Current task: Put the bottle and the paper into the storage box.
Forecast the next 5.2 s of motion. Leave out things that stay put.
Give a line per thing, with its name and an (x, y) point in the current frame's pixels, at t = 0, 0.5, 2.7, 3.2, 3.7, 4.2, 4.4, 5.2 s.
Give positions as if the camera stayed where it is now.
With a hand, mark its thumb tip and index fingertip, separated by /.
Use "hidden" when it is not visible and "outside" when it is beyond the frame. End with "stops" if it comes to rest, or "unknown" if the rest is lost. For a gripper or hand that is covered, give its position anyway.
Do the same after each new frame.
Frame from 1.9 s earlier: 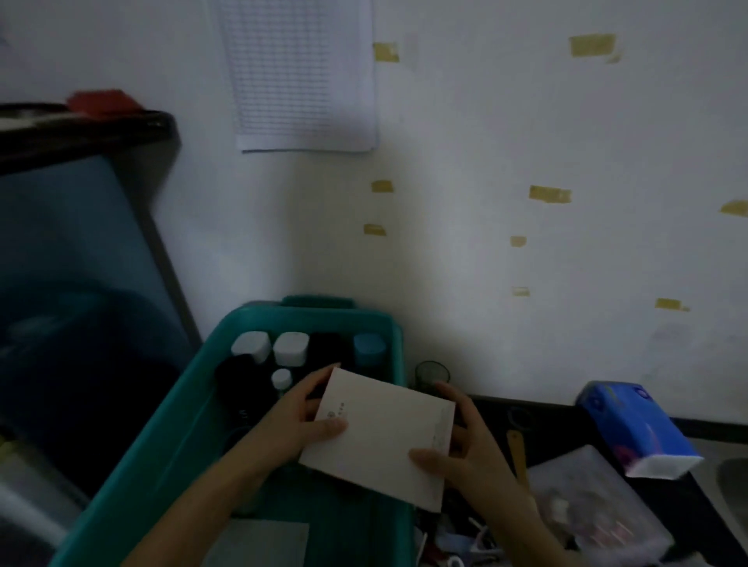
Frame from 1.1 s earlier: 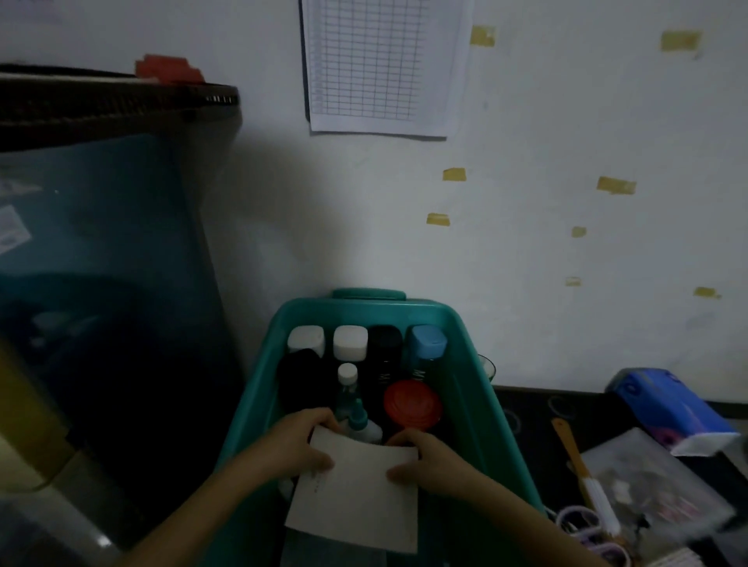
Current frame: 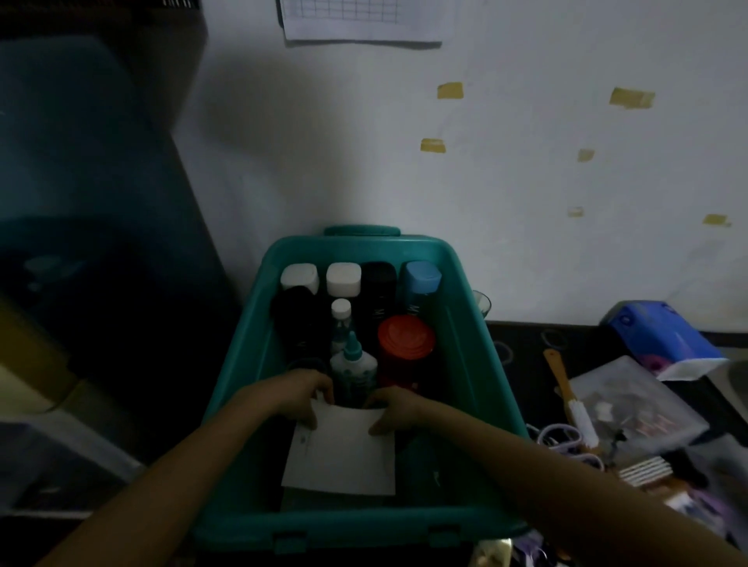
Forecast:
white square paper: (342, 451) (334, 469) (339, 477) stops
left hand: (316, 424)/(332, 402) (302, 445)/(322, 424) (310, 482)/(305, 468) (351, 425)/(353, 419) (363, 432)/(369, 406) (375, 429)/(375, 400) (405, 416)/(404, 377) (546, 395)/(566, 360)
right hand: (370, 427)/(366, 405) (363, 451)/(359, 422) (380, 482)/(389, 460) (371, 403)/(374, 396) (404, 437)/(395, 420) (406, 426)/(397, 411) (414, 414)/(402, 398) (622, 411)/(617, 402)

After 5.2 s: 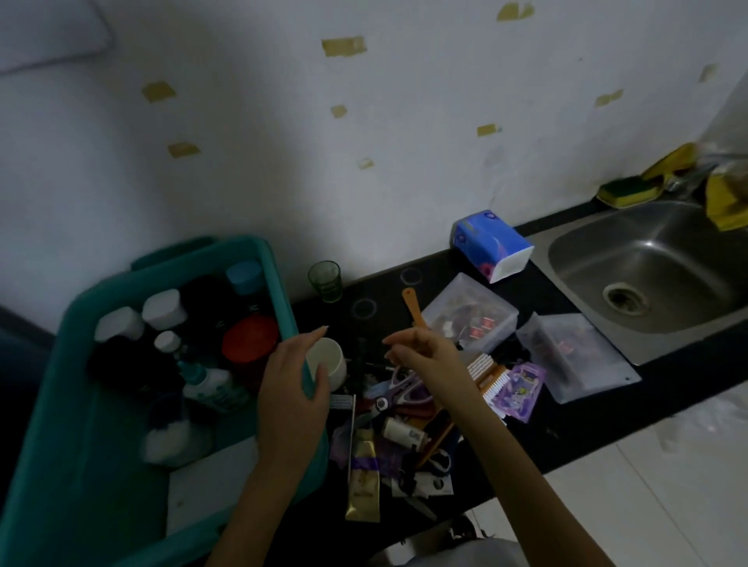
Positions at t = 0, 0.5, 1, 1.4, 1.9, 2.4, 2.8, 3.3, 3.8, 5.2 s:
white mug: (326, 364) (327, 364) (328, 364) (336, 354) (359, 283) (184, 333) (224, 389) (238, 404) (241, 406) (227, 419)
left hand: (321, 364)/(325, 330) (348, 353)/(358, 312) (322, 376)/(338, 331) (343, 339)/(337, 318) (378, 297)/(361, 256) (203, 359)/(191, 301) (234, 393)/(206, 362) (247, 417)/(224, 372) (247, 410)/(230, 375) (201, 439)/(200, 413)
right hand: (396, 347)/(386, 344) (364, 359)/(361, 353) (354, 372)/(366, 355) (340, 379)/(349, 344) (330, 311)/(363, 262) (177, 390)/(184, 305) (235, 418)/(228, 373) (246, 408)/(256, 385) (255, 403)/(256, 389) (248, 406)/(262, 397)

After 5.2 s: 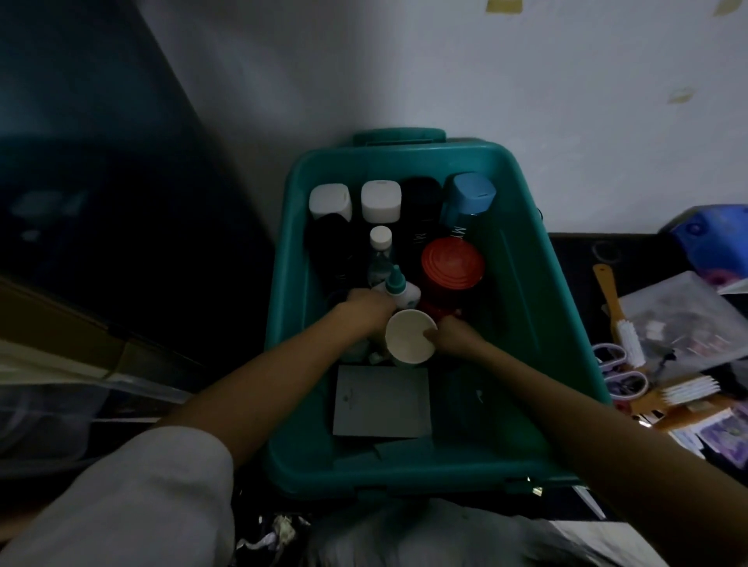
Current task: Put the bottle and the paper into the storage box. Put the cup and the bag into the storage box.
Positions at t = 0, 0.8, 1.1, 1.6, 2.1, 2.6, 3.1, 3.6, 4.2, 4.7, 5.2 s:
left hand: (392, 350)/(385, 322) (384, 320)/(377, 312) (377, 303)/(374, 296) (379, 302)/(376, 297) (374, 317)/(368, 302) (376, 318)/(370, 304) (432, 288)/(430, 280) (644, 324)/(655, 315) (662, 371)/(667, 366) (650, 368)/(649, 352) (631, 338)/(633, 321)
right hand: (424, 331)/(429, 325) (413, 319)/(416, 317) (414, 319)/(417, 316) (409, 321)/(422, 325) (414, 326)/(424, 332) (413, 322)/(430, 331) (483, 255)/(472, 249) (701, 319)/(679, 301) outside (685, 333)/(683, 322) (661, 328)/(656, 319)

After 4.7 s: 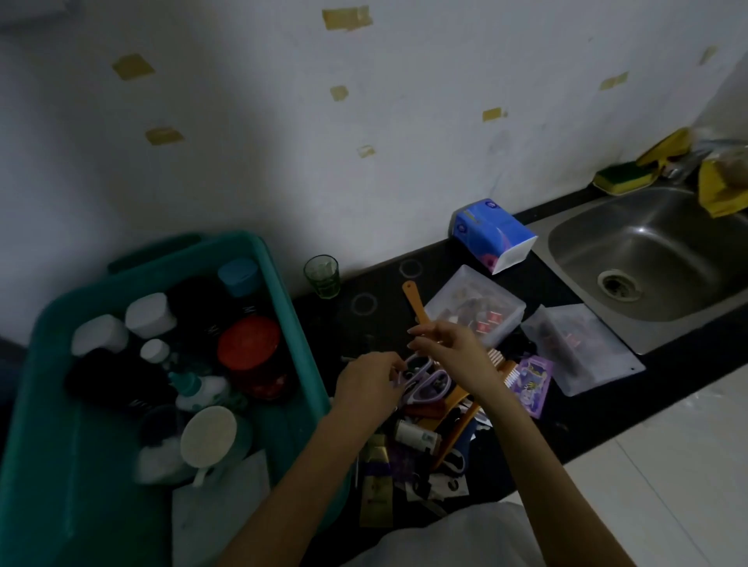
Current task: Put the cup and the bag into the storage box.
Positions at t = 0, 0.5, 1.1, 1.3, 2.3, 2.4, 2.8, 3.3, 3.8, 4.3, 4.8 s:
green drinking glass: (323, 276) (323, 276) (323, 276) (323, 276) (323, 273) (325, 273) (350, 258) (385, 253) (254, 282) (215, 380) (258, 398)
left hand: (404, 377)/(407, 361) (391, 355)/(393, 337) (382, 309)/(375, 277) (363, 299)/(349, 269) (345, 276)/(313, 278) (347, 276)/(315, 278) (370, 264)/(337, 261) (406, 282)/(384, 246) (277, 316)/(243, 249) (229, 412)/(217, 353) (265, 417)/(264, 385)
right hand: (416, 337)/(409, 330) (410, 337)/(404, 331) (415, 316)/(411, 307) (393, 301)/(391, 295) (348, 279)/(343, 270) (349, 285)/(343, 270) (361, 271)/(361, 255) (382, 267)/(384, 243) (244, 311)/(262, 269) (235, 410)/(224, 356) (265, 400)/(271, 387)

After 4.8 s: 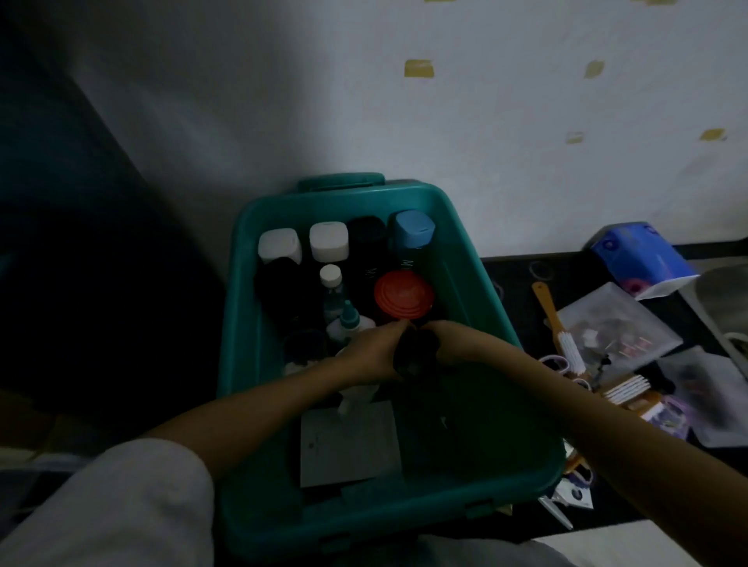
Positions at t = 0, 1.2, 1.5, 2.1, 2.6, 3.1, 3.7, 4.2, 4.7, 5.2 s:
green drinking glass: (416, 351) (412, 361) (412, 363) (412, 363) (413, 365) (405, 370) stops
left hand: (415, 370)/(414, 340) (413, 381)/(401, 345) (410, 384)/(398, 346) (407, 375)/(396, 343) (416, 386)/(405, 330) (427, 353)/(417, 312) (544, 288)/(548, 265) outside outside outside/(730, 421)
right hand: (422, 355)/(420, 344) (415, 348)/(413, 351) (417, 348)/(414, 351) (420, 349)/(418, 354) (422, 344)/(419, 349) (479, 316)/(458, 293) (607, 347)/(593, 324) outside outside outside

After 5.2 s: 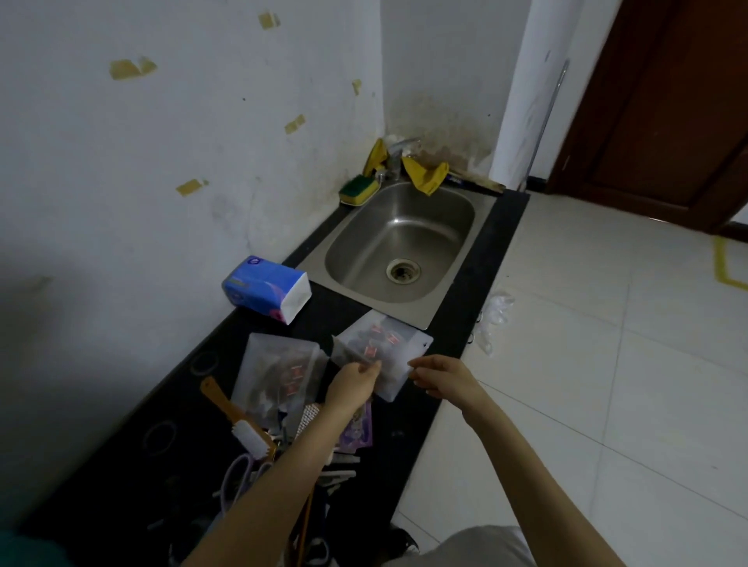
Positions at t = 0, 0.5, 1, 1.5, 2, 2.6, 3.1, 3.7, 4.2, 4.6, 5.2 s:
frosted tea pouch with dark red label: (382, 351) (382, 346) (402, 292) (358, 320) (308, 368) (116, 463) outside outside outside outside outside
left hand: (379, 359)/(378, 378) (381, 360)/(383, 362) (365, 319)/(374, 311) (354, 367)/(349, 379) (290, 373)/(288, 352) outside outside outside outside outside outside
right hand: (415, 370)/(408, 364) (412, 366)/(402, 362) (400, 324)/(385, 328) (371, 330)/(349, 335) (331, 378)/(326, 335) (98, 505)/(112, 412) outside outside outside outside outside

